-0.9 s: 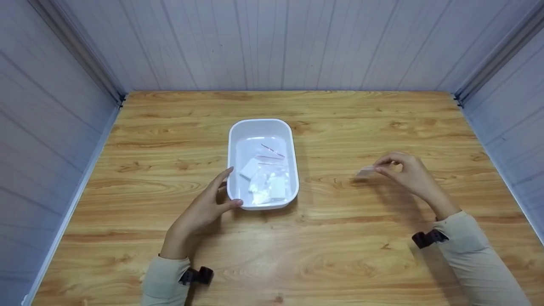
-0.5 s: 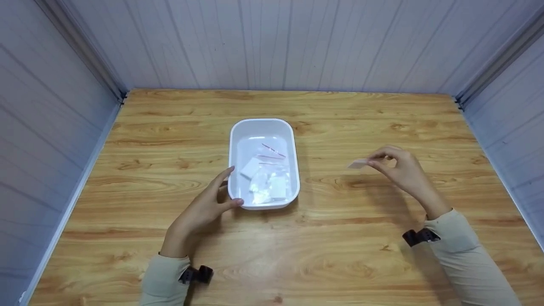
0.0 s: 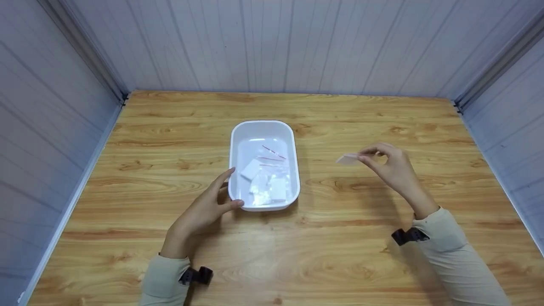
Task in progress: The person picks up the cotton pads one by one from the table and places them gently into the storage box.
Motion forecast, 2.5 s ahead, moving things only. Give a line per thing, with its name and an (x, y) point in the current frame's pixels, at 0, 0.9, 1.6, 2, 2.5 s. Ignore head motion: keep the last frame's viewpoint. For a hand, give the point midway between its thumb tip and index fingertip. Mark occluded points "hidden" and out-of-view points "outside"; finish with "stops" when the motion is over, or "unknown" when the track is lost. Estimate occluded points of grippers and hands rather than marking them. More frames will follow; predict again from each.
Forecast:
cotton pad in a small clear bag: (347, 159) (327, 150) (305, 149) (290, 148) (279, 147)
right hand: (356, 155) (336, 146) (313, 144) (298, 143) (286, 143)

